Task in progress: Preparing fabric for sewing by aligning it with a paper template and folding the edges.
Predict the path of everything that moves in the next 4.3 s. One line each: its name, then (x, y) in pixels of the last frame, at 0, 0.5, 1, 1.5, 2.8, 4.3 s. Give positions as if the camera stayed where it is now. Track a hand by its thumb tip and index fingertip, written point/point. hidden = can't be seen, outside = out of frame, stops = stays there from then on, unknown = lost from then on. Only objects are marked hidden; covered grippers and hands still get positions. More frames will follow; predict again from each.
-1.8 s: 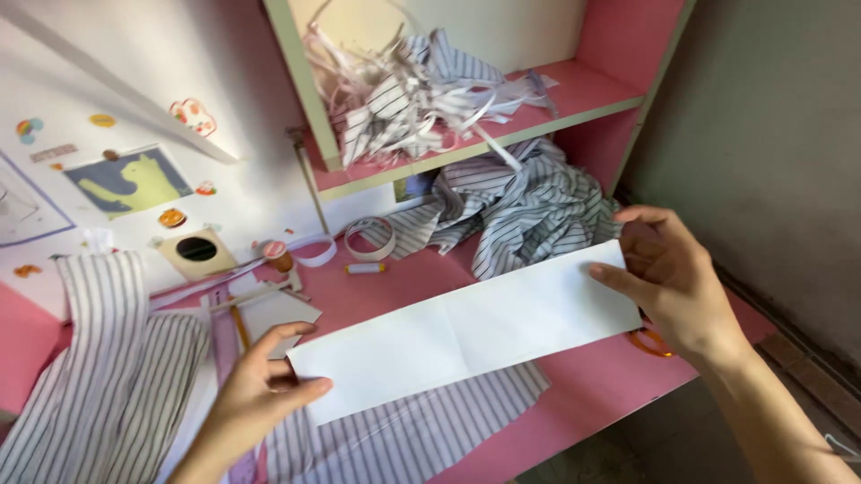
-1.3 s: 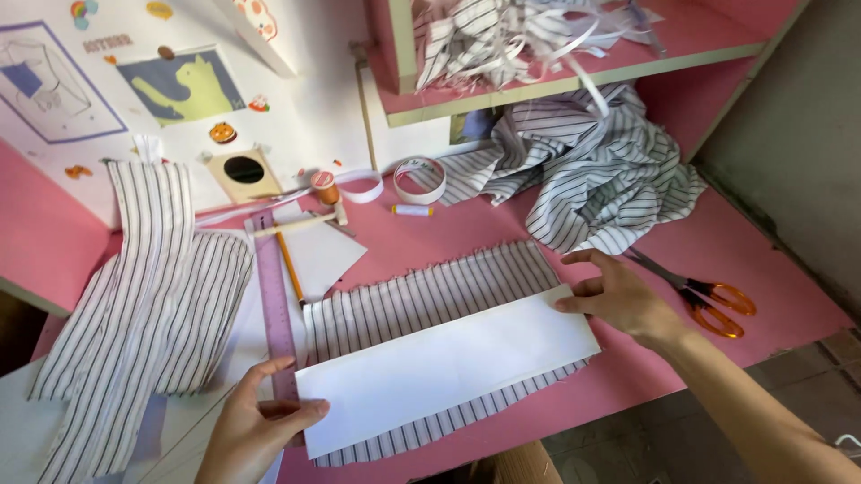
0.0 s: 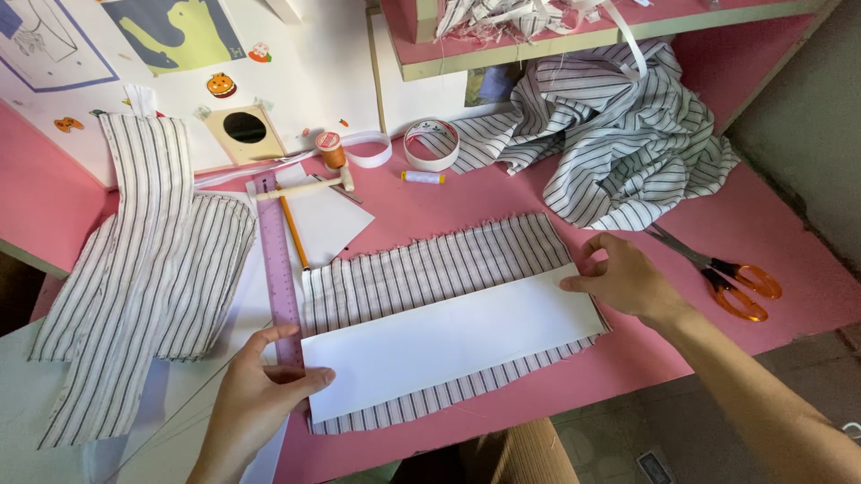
left hand: (332, 376)/(303, 334) (334, 376)/(304, 337) (333, 374)/(307, 339) (335, 375)/(316, 339) (351, 369)/(317, 332) (310, 290)/(294, 305)
right hand: (562, 285)/(578, 265) (561, 289)/(579, 267) (563, 288)/(582, 272) (557, 287)/(567, 244) (363, 378)/(353, 322) (319, 443)/(302, 346)

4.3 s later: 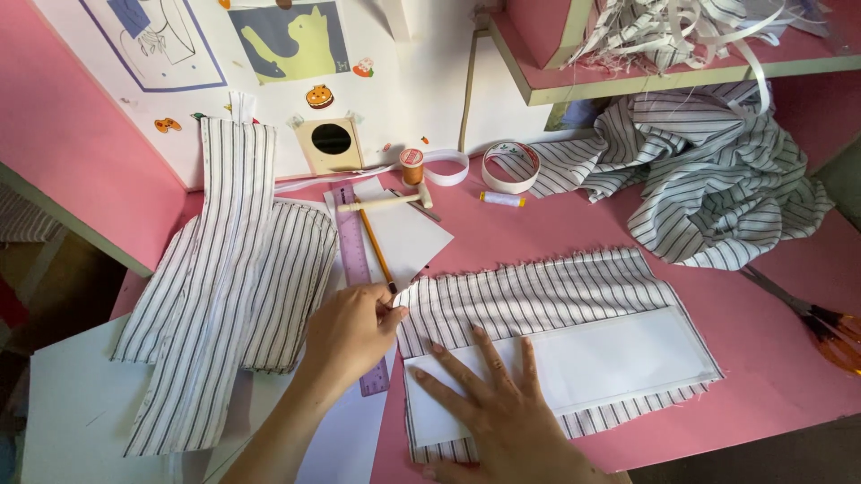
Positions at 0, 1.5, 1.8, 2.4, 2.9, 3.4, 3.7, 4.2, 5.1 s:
rectangular striped fabric piece: (545, 339) (585, 376) (581, 376) (581, 376) (581, 376) (581, 376) (581, 376) (571, 381) (604, 348)
left hand: (403, 307)/(386, 321) (629, 329)/(604, 280) (661, 369)/(616, 306) (503, 336)/(470, 277) (592, 350)/(565, 285) (524, 341)/(500, 277) (489, 322)/(470, 270) (493, 295)/(489, 288) (467, 300)/(478, 275)
right hand: (418, 472)/(413, 369) (645, 346)/(642, 286) (625, 364)/(644, 306) (621, 363)/(640, 304) (594, 370)/(598, 308) (653, 352)/(684, 292) (697, 355)/(726, 305) (704, 350)/(716, 329) (792, 325)/(783, 308)

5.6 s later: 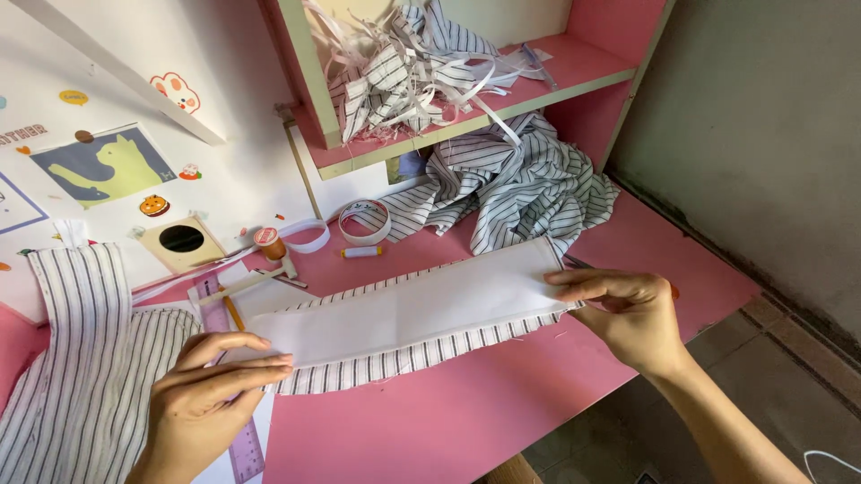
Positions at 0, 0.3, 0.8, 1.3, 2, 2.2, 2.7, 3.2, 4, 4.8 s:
white paper template strip: (401, 309) (395, 310) (388, 298) (394, 377) (394, 377) (394, 377) (397, 376) (404, 374) (404, 373) (346, 441)
rectangular striped fabric piece: (410, 347) (405, 352) (398, 346) (393, 348) (393, 348) (393, 348) (393, 348) (393, 348) (393, 348) (449, 368)
left hand: (269, 360)/(289, 367) (257, 363)/(276, 366) (239, 350)/(256, 365) (287, 412)/(295, 399) (488, 346)/(490, 330) (473, 338)/(474, 321) (507, 361)/(493, 327) (507, 359)/(503, 332) (511, 352)/(510, 343) (258, 442)/(247, 472)
right hand: (563, 303)/(559, 298) (558, 314)/(556, 302) (556, 309)/(556, 304) (536, 332)/(529, 318) (523, 331)/(503, 311) (523, 323)/(505, 310) (525, 322)/(504, 312) (526, 322)/(507, 313) (516, 324)/(506, 311) (512, 324)/(499, 306)

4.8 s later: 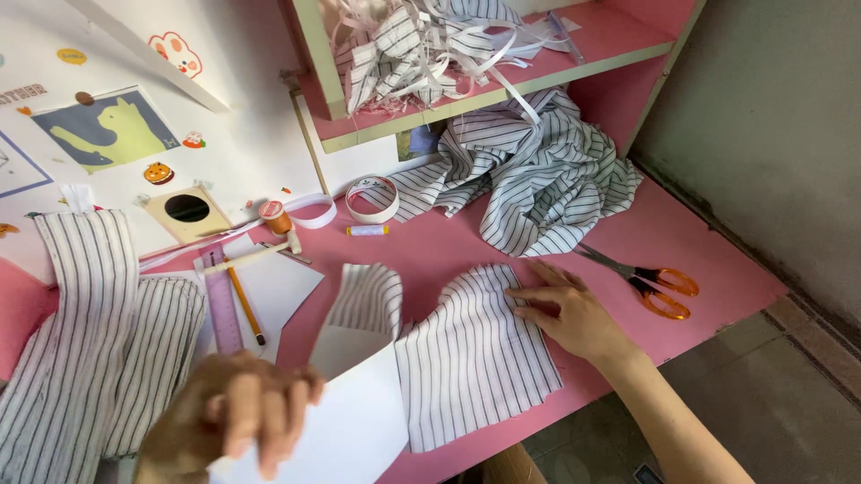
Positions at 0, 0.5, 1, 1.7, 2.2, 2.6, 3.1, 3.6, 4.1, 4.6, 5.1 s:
white paper template strip: (336, 423) (92, 462) (74, 470) (54, 479) (63, 471) (75, 461) (102, 438) (354, 420) (405, 342) (392, 330) (395, 329)
rectangular striped fabric piece: (451, 352) (419, 379) (406, 380) (391, 382) (388, 391) (430, 392) stops
left hand: (241, 422)/(231, 450) outside unknown
right hand: (518, 311)/(506, 291) (523, 311)/(516, 293) (519, 305)/(509, 283) (455, 377)/(447, 298) (464, 374)/(450, 296) (500, 361)/(481, 282) (382, 383)/(371, 324) (454, 351)/(443, 340) (507, 295)/(505, 296) (495, 274)/(497, 290) (499, 277)/(500, 292)

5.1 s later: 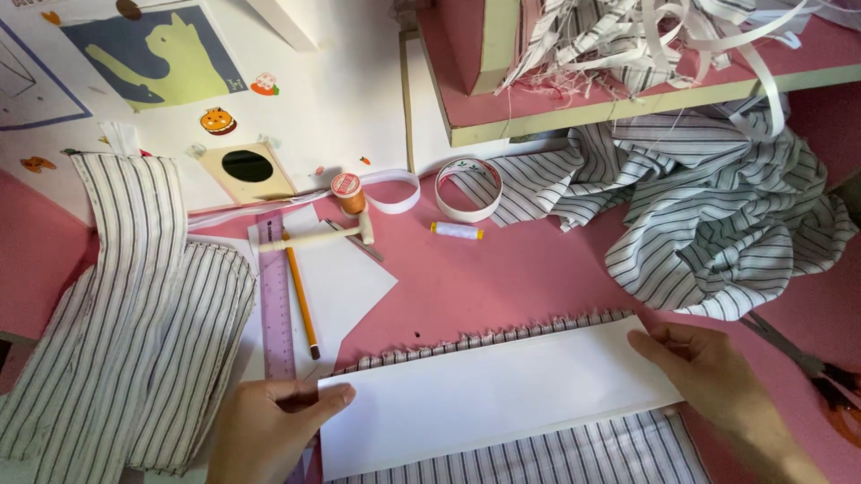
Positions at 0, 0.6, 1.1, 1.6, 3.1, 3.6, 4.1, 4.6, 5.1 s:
white paper template strip: (495, 395) (493, 393) (498, 402) (516, 407) (503, 392) (499, 391) (501, 410) (507, 416) (500, 419)
left hand: (348, 394)/(337, 400) (358, 386)/(343, 387) (332, 395)/(335, 410) (341, 396)/(337, 410) (345, 393)/(336, 390) (348, 389)/(334, 387) (348, 393)/(332, 392) (354, 394)/(334, 402) (412, 393)/(405, 339)
right hand: (632, 336)/(626, 354) (632, 331)/(622, 350) (654, 341)/(659, 367) (682, 348)/(688, 373) (642, 336)/(655, 370) (636, 333)/(647, 362) (662, 385)/(735, 389) (544, 423)/(550, 349) (515, 425)/(518, 345)

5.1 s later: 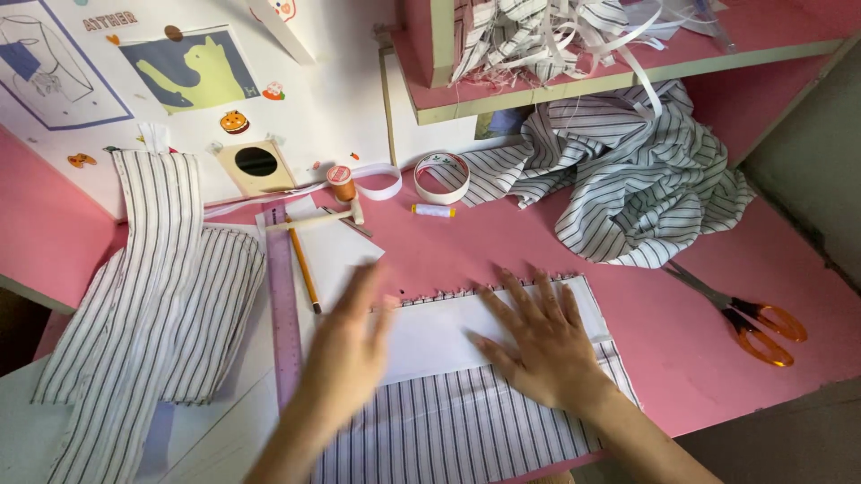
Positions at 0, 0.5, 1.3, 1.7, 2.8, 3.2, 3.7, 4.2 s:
rectangular striped fabric piece: (464, 387) (464, 387) (464, 387) (464, 387) (478, 311) (444, 288) (451, 295) (459, 306)
left hand: (394, 308)/(388, 272) (422, 342)/(386, 286) (447, 334)/(409, 277) (598, 316)/(575, 292) (624, 412)/(601, 359) (523, 369)/(521, 321) (395, 272)/(378, 274) (439, 318)/(417, 278)
right hand: (478, 342)/(479, 283) (496, 332)/(507, 267) (568, 364)/(630, 293) (569, 373)/(631, 294) (629, 304)/(609, 273) (514, 358)/(510, 301) (492, 364)/(504, 299) (546, 344)/(573, 295)

